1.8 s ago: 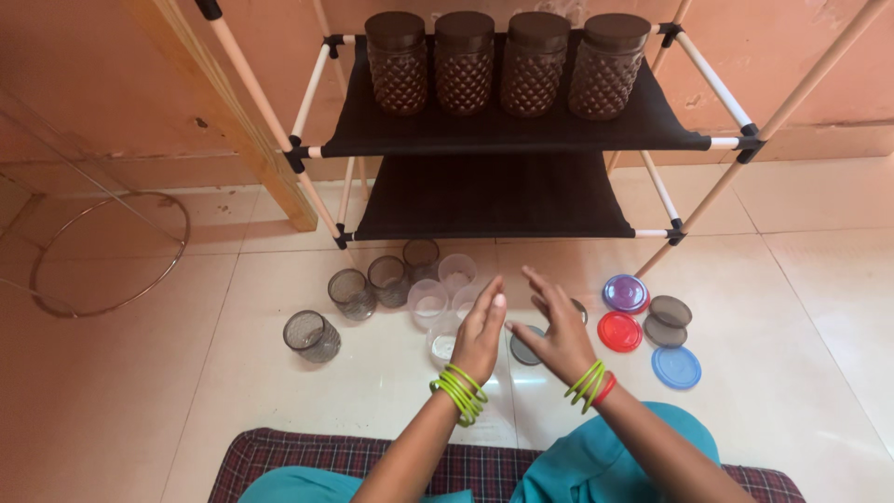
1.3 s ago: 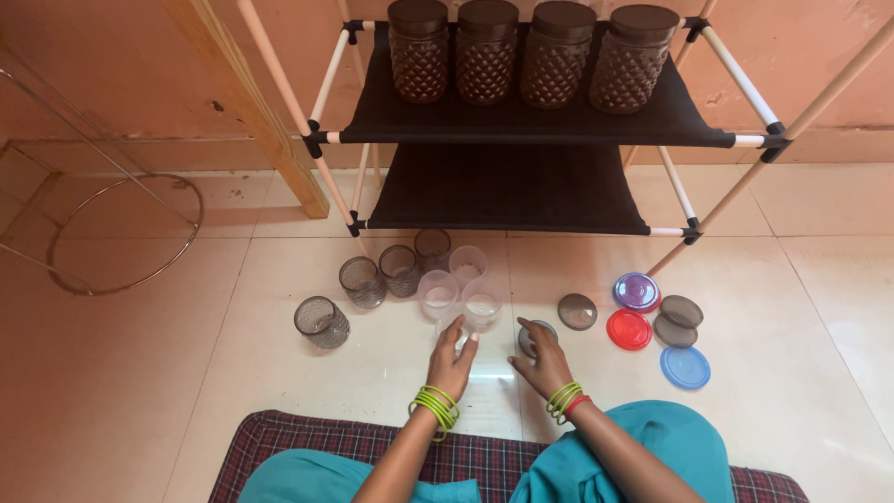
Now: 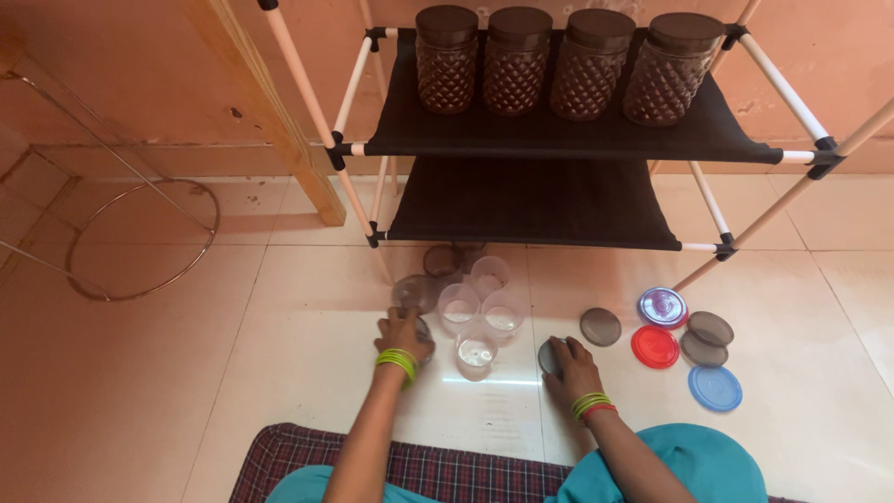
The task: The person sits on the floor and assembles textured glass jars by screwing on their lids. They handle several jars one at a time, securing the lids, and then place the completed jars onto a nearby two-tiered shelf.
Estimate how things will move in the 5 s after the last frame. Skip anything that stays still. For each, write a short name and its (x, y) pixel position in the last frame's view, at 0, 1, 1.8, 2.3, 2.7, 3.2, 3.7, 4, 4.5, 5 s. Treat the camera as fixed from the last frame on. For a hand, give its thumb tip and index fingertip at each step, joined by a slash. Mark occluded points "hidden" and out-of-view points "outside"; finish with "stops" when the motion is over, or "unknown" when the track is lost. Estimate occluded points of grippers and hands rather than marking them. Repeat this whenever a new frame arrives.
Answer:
smoky textured glass jar: (416, 335) (426, 361) (506, 401) (533, 429) (534, 432) (533, 433) (531, 435) (533, 435) (531, 430) (523, 426)
smoky grey round lid: (553, 358) (553, 364) (554, 362) (543, 374) (544, 384) (542, 385) (534, 386) stops
left hand: (430, 348)/(416, 307) (443, 364)/(393, 319) (495, 386)/(506, 366) (532, 429)/(532, 380) (539, 442)/(532, 380) (539, 443)/(536, 385) (536, 451)/(535, 388) (538, 452)/(536, 387) (534, 449)/(529, 382) (529, 444)/(523, 377)
right hand: (547, 377)/(554, 337) (545, 370)/(560, 339) (561, 371)/(569, 335) (554, 361)/(563, 359) (549, 364)/(553, 361) (549, 365)/(563, 365) (544, 373)/(549, 366) (547, 366)/(557, 366) (549, 370)/(554, 365) (545, 377)/(543, 365)

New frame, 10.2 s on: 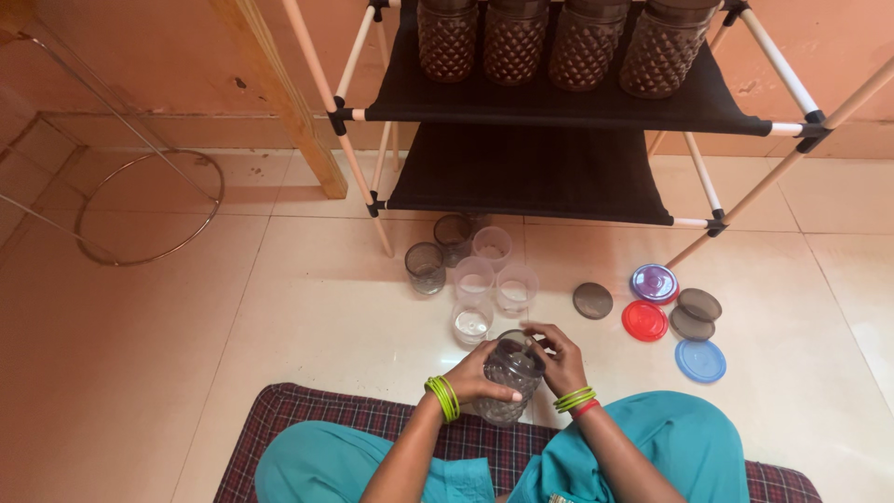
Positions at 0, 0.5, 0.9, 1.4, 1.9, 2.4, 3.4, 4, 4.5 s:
smoky textured glass jar: (510, 381) (511, 378) (495, 364) (497, 358) (503, 358) (503, 354) (499, 349) (506, 352) (497, 346)
smoky grey round lid: (520, 348) (521, 346) (499, 327) (496, 324) (499, 326) (496, 322) (488, 321) (494, 322) (484, 317)
left hand: (515, 399)/(516, 346) (519, 396)/(514, 339) (511, 383)/(492, 323) (513, 386)/(489, 321) (514, 390)/(493, 324) (512, 391)/(492, 323) (503, 384)/(484, 322) (505, 389)/(491, 326) (501, 383)/(483, 321)
right hand: (530, 345)/(530, 332) (531, 336)/(535, 330) (517, 363)/(515, 350) (519, 363)/(521, 358) (518, 360)/(526, 362) (523, 355)/(527, 357) (526, 355)/(525, 355) stops

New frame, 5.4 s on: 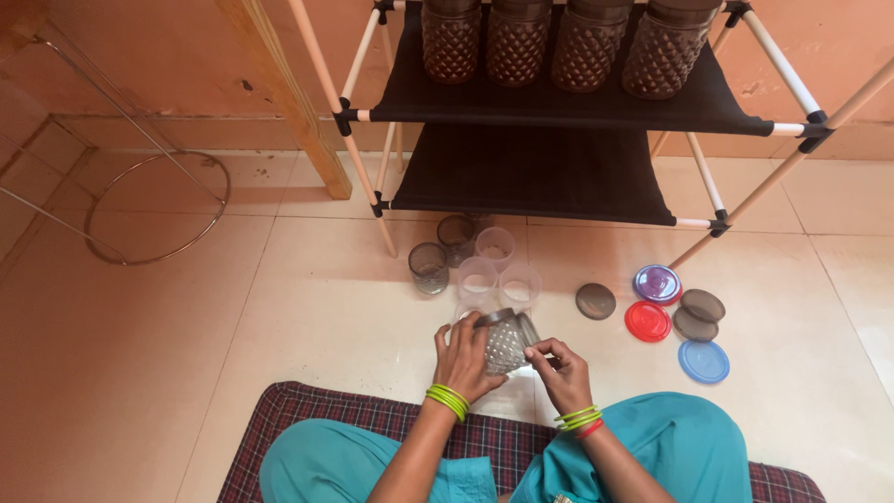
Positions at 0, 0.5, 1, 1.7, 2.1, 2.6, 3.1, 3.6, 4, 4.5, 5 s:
smoky textured glass jar: (506, 345) (510, 343) (506, 334) (507, 332) (511, 336) (513, 338) (496, 331) (509, 348) (490, 327) (485, 331) (491, 339)
smoky grey round lid: (494, 319) (500, 313) (492, 304) (495, 304) (499, 306) (501, 310) (529, 324) (548, 341) (563, 325) (537, 337) (528, 343)
left hand: (505, 380)/(487, 324) (508, 380)/(490, 321) (508, 374)/(486, 320) (510, 366)/(485, 314) (514, 371)/(488, 316) (519, 372)/(495, 316) (474, 341)/(511, 321) (482, 349)/(520, 339) (484, 340)/(464, 309) (467, 320)/(462, 301) (477, 328)/(470, 307)
right hand: (531, 352)/(532, 355) (531, 342)/(530, 347) (531, 340)/(530, 338) (526, 333)/(529, 337) (527, 329)/(531, 338) (530, 328)/(540, 344) (566, 325)/(553, 298) (554, 356)/(532, 313) (571, 339)/(567, 295) (535, 368)/(541, 309) (528, 376)/(532, 317)

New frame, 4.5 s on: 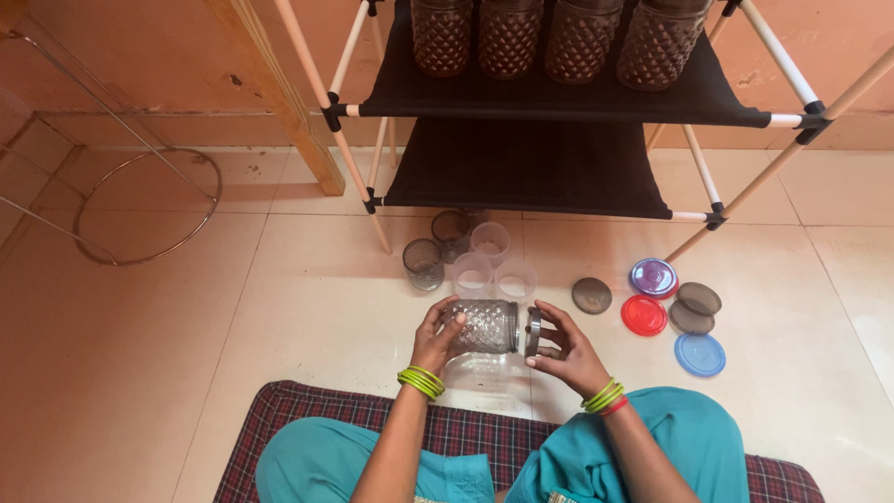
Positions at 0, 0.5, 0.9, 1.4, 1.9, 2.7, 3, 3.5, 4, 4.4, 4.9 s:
smoky textured glass jar: (481, 327) (486, 335) (487, 336) (495, 338) (488, 338) (504, 348) stops
smoky grey round lid: (532, 333) (524, 339) (523, 342) (532, 342) (521, 345) (543, 351) (551, 351) (550, 355) (550, 354) (549, 352) (544, 359)
left hand: (462, 317)/(457, 297) (472, 324)/(465, 304) (475, 327)/(467, 306) (490, 343)/(469, 305) (458, 316)/(468, 304) (493, 334)/(488, 314) (512, 358)/(497, 311) (516, 367)/(498, 311) (513, 368)/(495, 312) (500, 345)/(488, 310) (491, 334)/(494, 317)
right hand: (530, 364)/(537, 304) (524, 372)/(528, 312) (524, 373)/(526, 315) (534, 368)/(533, 314) (519, 376)/(525, 320) (535, 351)/(538, 323) (548, 337)/(542, 322) (550, 335)/(536, 326) (550, 333)/(531, 328) (530, 357)/(539, 326) (523, 369)/(539, 330)

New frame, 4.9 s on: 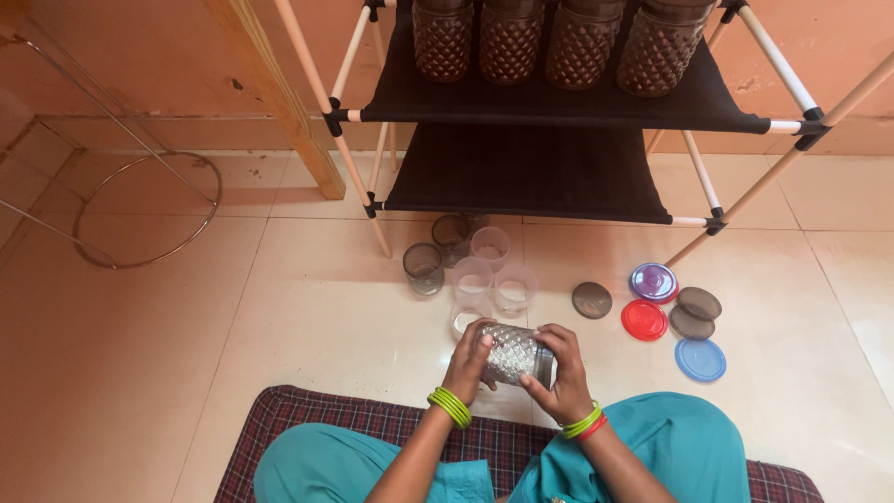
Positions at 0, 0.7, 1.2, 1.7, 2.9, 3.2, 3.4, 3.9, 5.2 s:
smoky textured glass jar: (510, 355) (513, 356) (508, 353) (509, 354) (509, 353) (514, 353) (506, 353) (510, 353) (491, 335)
smoky grey round lid: (545, 363) (551, 359) (550, 356) (546, 364) (551, 357) (555, 356) (545, 360) (549, 360) (528, 339)
left hand: (491, 339)/(495, 321) (513, 366)/(492, 315) (505, 354)/(489, 314) (495, 340)/(490, 316) (507, 353)/(491, 313) (511, 361)/(496, 314) (499, 347)/(490, 317) (500, 347)/(490, 318) (486, 347)/(460, 301)
right hand: (523, 374)/(540, 335) (542, 346)/(536, 331) (537, 355)/(538, 328) (523, 372)/(540, 335) (537, 353)/(538, 329) (545, 356)/(548, 327) (530, 364)/(541, 329) (528, 369)/(544, 333) (521, 310)/(507, 313)

